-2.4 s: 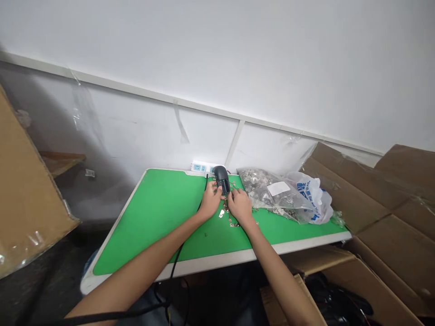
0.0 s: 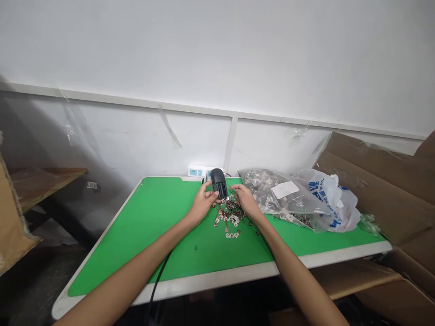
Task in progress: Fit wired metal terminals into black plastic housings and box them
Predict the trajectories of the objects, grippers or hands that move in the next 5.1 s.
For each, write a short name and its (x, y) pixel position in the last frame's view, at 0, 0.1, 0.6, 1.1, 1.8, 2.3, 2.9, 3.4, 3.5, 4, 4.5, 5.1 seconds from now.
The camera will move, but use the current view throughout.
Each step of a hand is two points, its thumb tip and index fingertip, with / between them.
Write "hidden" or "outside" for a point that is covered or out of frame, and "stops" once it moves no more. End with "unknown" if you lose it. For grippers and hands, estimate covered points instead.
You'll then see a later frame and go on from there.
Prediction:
black plastic housing: (219, 182) (219, 182) (220, 181) (219, 182) (219, 182) (218, 180) (220, 181) (222, 182) (223, 182) (223, 183) (223, 183) (231, 188)
left hand: (220, 191)/(214, 182) (220, 191)/(214, 182) (222, 192)/(216, 183) (222, 191)/(215, 183) (222, 192)/(215, 183) (221, 191)/(214, 182) (222, 191)/(217, 182) (223, 194)/(219, 183) (223, 194)/(220, 183) (224, 195)/(220, 183) (223, 195)/(220, 183) (227, 202)/(226, 185)

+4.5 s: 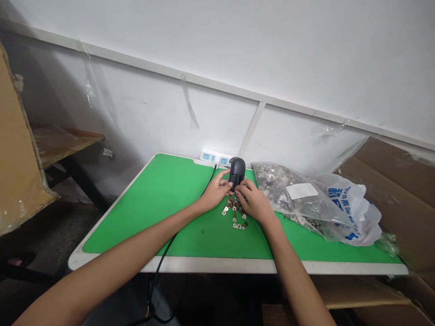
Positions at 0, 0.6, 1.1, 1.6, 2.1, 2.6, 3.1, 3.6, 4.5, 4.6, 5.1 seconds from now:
black plastic housing: (237, 171) (244, 177) (242, 178) (242, 178) (242, 176) (240, 173) (238, 172) (234, 175) (248, 179) (240, 180) (232, 184)
left hand: (235, 183)/(233, 171) (239, 191)/(239, 174) (237, 198)/(243, 185) (240, 199)/(243, 186) (239, 196)/(242, 185) (242, 192)/(239, 181) (244, 194)/(239, 178) (244, 195)/(238, 183) (224, 176)/(232, 174) (221, 175)/(228, 173) (217, 173)/(221, 178)
right hand: (237, 192)/(233, 191) (244, 178)/(243, 180) (242, 179)/(242, 183) (242, 179)/(241, 183) (244, 178)/(240, 182) (244, 182)/(242, 180) (241, 194)/(240, 180) (242, 192)/(235, 178) (250, 177)/(256, 172) (242, 183)/(251, 173) (227, 194)/(237, 180)

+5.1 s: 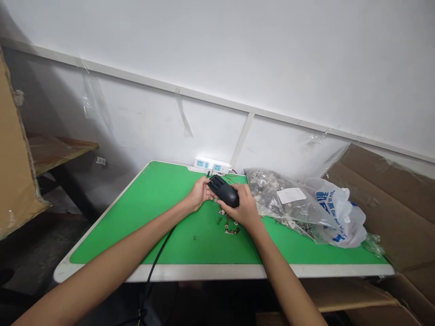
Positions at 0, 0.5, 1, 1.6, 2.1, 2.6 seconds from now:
black plastic housing: (224, 191) (222, 193) (224, 194) (229, 181) (221, 178) (219, 178)
left hand: (210, 180)/(214, 185) (210, 182)/(212, 185) (214, 184)/(217, 184) (207, 166)/(220, 181) (216, 173)/(220, 175) (217, 176)/(217, 177)
right hand: (219, 201)/(229, 187) (217, 202)/(227, 188) (218, 203)/(225, 190) (235, 185)/(234, 180) (251, 169)/(243, 174) (236, 172)/(231, 179)

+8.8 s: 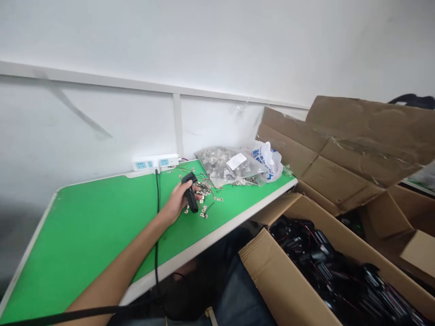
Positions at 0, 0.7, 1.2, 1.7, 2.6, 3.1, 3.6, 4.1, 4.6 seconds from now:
black plastic housing: (190, 191) (190, 193) (190, 191) (187, 190) (163, 187) (165, 188) (152, 172) (155, 181) (158, 183)
wired metal terminal: hidden hidden hidden hidden hidden hidden (182, 180) (184, 194) (182, 178)
left hand: (194, 182)/(193, 183) (195, 182)/(192, 184) (195, 182)/(192, 181) (188, 178)/(186, 179) (154, 173)/(168, 179) (157, 172)/(171, 180) (144, 166)/(147, 170) (158, 167)/(139, 172) (156, 170)/(151, 174)

